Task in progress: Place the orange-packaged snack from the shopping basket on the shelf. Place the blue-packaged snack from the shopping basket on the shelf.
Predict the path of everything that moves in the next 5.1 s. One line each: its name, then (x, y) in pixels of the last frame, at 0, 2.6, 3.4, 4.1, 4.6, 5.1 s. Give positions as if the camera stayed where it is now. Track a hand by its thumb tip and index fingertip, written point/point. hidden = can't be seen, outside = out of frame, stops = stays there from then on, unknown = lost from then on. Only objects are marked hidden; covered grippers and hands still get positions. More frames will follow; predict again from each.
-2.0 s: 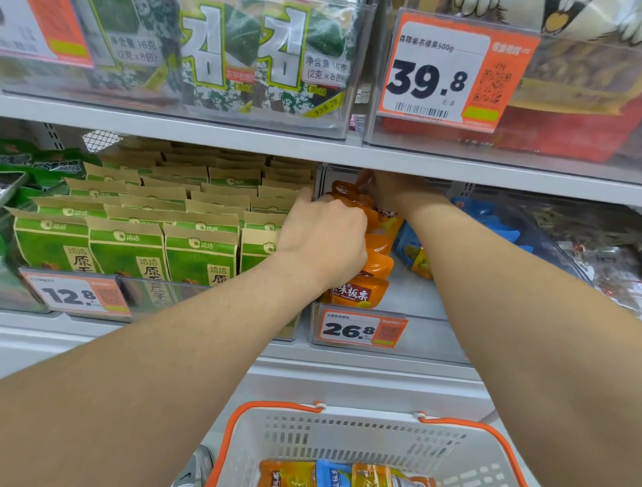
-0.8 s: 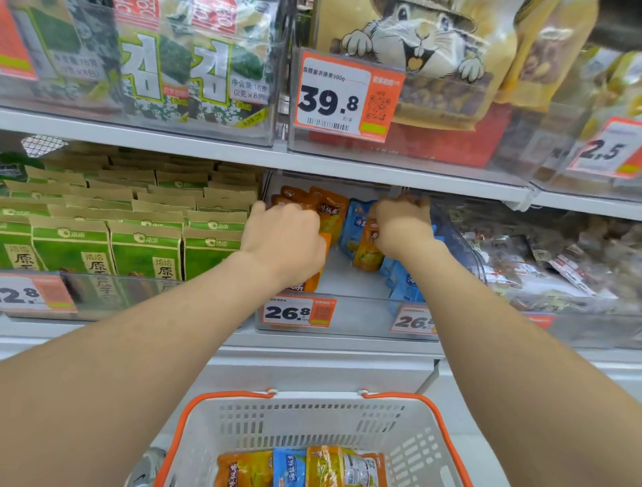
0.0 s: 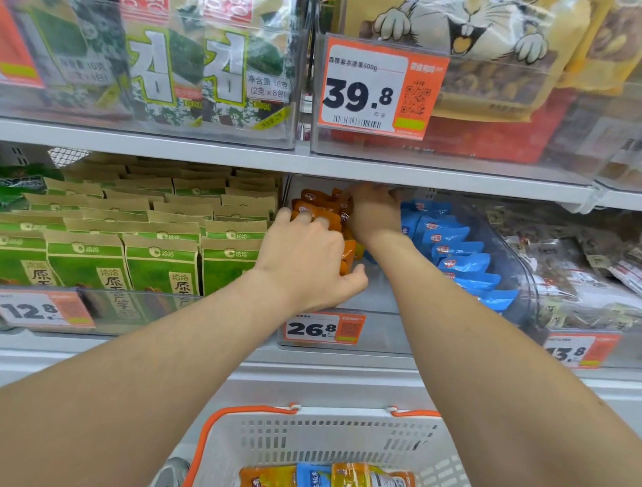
blue snack pouch: hidden outside (414, 313) (401, 239) (384, 255) (395, 249)
left hand: (362, 264)/(323, 255) outside/(337, 477) (429, 328)/(435, 315) (406, 244)/(398, 230) (382, 246)/(387, 230) (401, 243)/(400, 220)
right hand: (362, 211)/(347, 202) outside (452, 339)/(421, 353) (495, 262)/(469, 255) (488, 254)/(475, 235) (492, 248)/(476, 231)

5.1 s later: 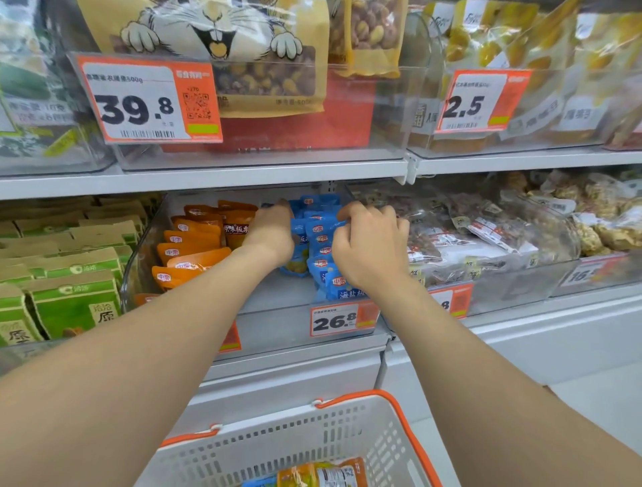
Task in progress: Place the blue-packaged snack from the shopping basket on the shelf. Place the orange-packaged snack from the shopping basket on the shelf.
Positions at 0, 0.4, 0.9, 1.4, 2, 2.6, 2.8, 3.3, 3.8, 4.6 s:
orange snack pouch: outside outside outside outside outside outside (299, 483) (284, 382) (239, 257) (242, 250)
left hand: (290, 240)/(286, 218) (283, 249)/(296, 231) (266, 423)/(247, 426) outside outside outside (298, 476)/(293, 445) (292, 358)/(290, 338) (160, 262)/(187, 239) (203, 262)/(188, 249)
right hand: (348, 229)/(342, 215) (336, 243)/(329, 237) (297, 429)/(294, 422) outside outside (327, 468)/(331, 458) (324, 420)/(323, 438) (284, 339)/(299, 325) (255, 237)/(265, 226) (265, 234)/(259, 219)

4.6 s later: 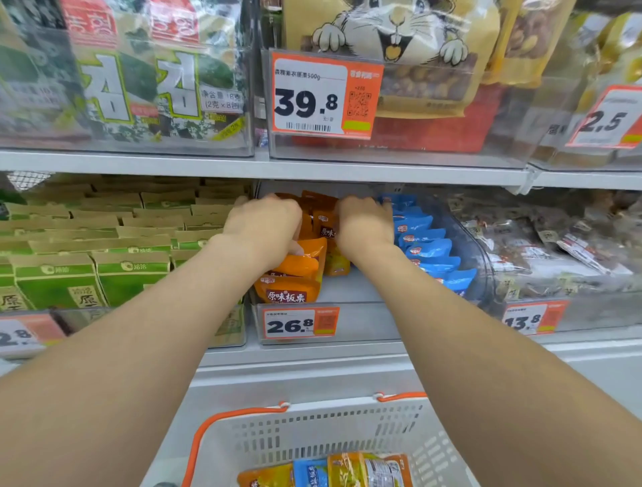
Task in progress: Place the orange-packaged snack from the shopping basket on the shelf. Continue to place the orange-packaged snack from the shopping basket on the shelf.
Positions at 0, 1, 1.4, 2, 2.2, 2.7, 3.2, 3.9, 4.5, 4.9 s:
orange snack pouch: (331, 241) (324, 229) (327, 229) (324, 239) stops
orange snack pouch: (346, 470) (346, 470) (346, 470) (346, 470) (346, 470) (346, 470) (346, 470) (346, 470) (342, 470) (330, 463)
left hand: (304, 249)/(291, 235) (278, 237)/(292, 228) (292, 255)/(289, 250) (295, 238)/(290, 235) (293, 242)/(291, 239) (301, 246)/(308, 227) (338, 434)/(327, 408) (308, 431)/(319, 425) (311, 425)/(321, 417) (301, 462)/(326, 407)
right hand: (352, 229)/(346, 214) (326, 287)/(326, 283) (312, 282)/(318, 284) (336, 267)/(340, 266) (345, 240)/(354, 239) (354, 246)/(351, 257) (389, 414)/(379, 428) outside/(345, 465) outside/(343, 479) (344, 436)/(352, 416)

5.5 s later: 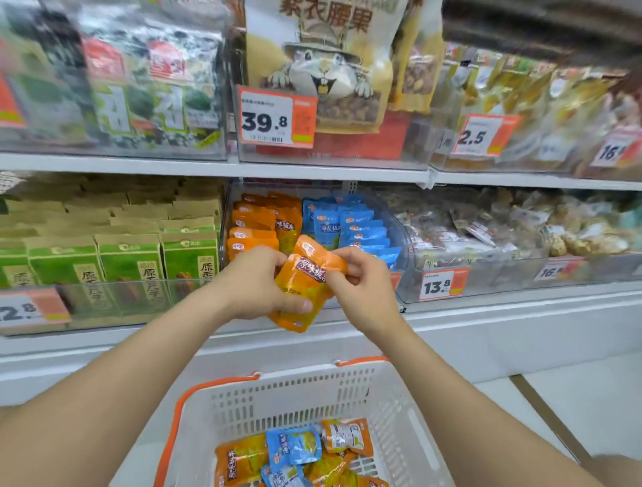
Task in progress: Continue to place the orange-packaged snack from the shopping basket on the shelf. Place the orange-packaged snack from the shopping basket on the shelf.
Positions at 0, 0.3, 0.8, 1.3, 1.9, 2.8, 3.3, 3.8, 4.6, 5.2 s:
orange snack pouch: (304, 284) (310, 230) (302, 245) (290, 242) (287, 241) (287, 231) stops
orange snack pouch: (346, 437) (346, 437) (346, 437) (346, 437) (346, 437) (346, 437) (346, 437) (346, 434) (328, 420) (310, 405)
left hand: (313, 309)/(301, 291) (317, 255)/(294, 227) (293, 243)/(254, 227) (271, 214)/(262, 221) (265, 218)/(260, 226) (318, 351)/(309, 342) (300, 421)/(295, 421) (296, 430)/(293, 434) (287, 411)/(287, 413) (308, 398)/(307, 366)
right hand: (327, 271)/(322, 263) (322, 222)/(327, 208) (305, 232)/(313, 221) (302, 235)/(296, 216) (288, 233)/(306, 212) (345, 355)/(350, 362) (370, 433)/(368, 439) (351, 479)/(337, 448) (356, 430)/(346, 407) (319, 382)/(317, 358)

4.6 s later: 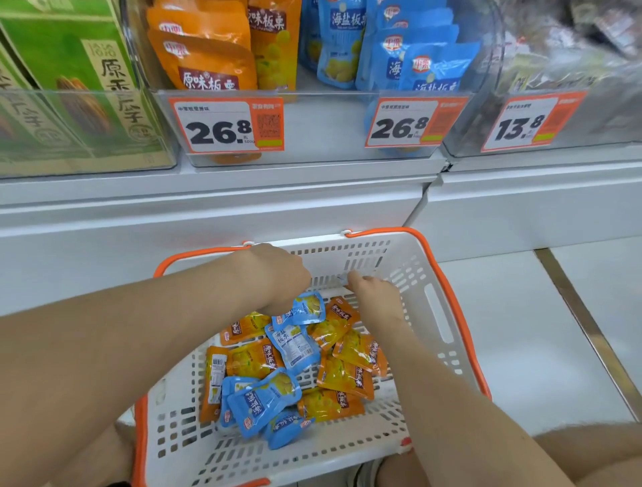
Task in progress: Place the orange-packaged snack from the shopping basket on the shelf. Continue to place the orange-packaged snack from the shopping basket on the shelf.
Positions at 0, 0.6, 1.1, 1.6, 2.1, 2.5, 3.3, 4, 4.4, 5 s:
orange snack pouch: (333, 292) (311, 282) (320, 141) outside (285, 57) (273, 64) (274, 55) (267, 41) stops
left hand: (283, 286)/(281, 290) (307, 278)/(307, 238) (318, 104)/(292, 108) outside outside outside outside outside (333, 194)/(324, 189) (298, 303)/(302, 301)
right hand: (363, 300)/(354, 278) (322, 258)/(320, 229) (346, 138)/(374, 101) outside (313, 38)/(288, 0) (265, 17)/outside (265, 63)/(298, 59) (324, 20)/(321, 39) (363, 221)/(378, 237) (377, 308)/(377, 314)

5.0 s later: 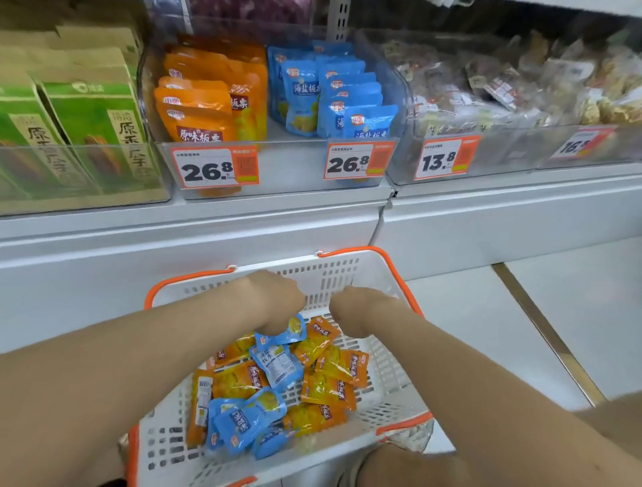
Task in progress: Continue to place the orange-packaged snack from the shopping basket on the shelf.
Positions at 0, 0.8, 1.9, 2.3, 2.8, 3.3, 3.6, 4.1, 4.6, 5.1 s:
orange snack pouch: (316, 339) (316, 339) (279, 223) (276, 53) (266, 123) (253, 124) (256, 123) (261, 122) (255, 122) (256, 124)
left hand: (276, 313)/(280, 312) (273, 301)/(275, 303) (273, 178)/(277, 169) (172, 61)/(202, 39) (180, 74)/(204, 69) (184, 71)/(207, 72) (181, 72)/(209, 63) (185, 72)/(209, 65) (186, 70)/(206, 53) (183, 65)/(202, 56)
right hand: (348, 316)/(348, 321) (322, 322)/(339, 314) (281, 204)/(275, 183) (284, 37)/(279, 3) (271, 114)/(265, 74) (252, 106)/(248, 65) (251, 106)/(249, 71) (257, 101)/(268, 51) (260, 113)/(266, 64) (260, 122)/(271, 72)

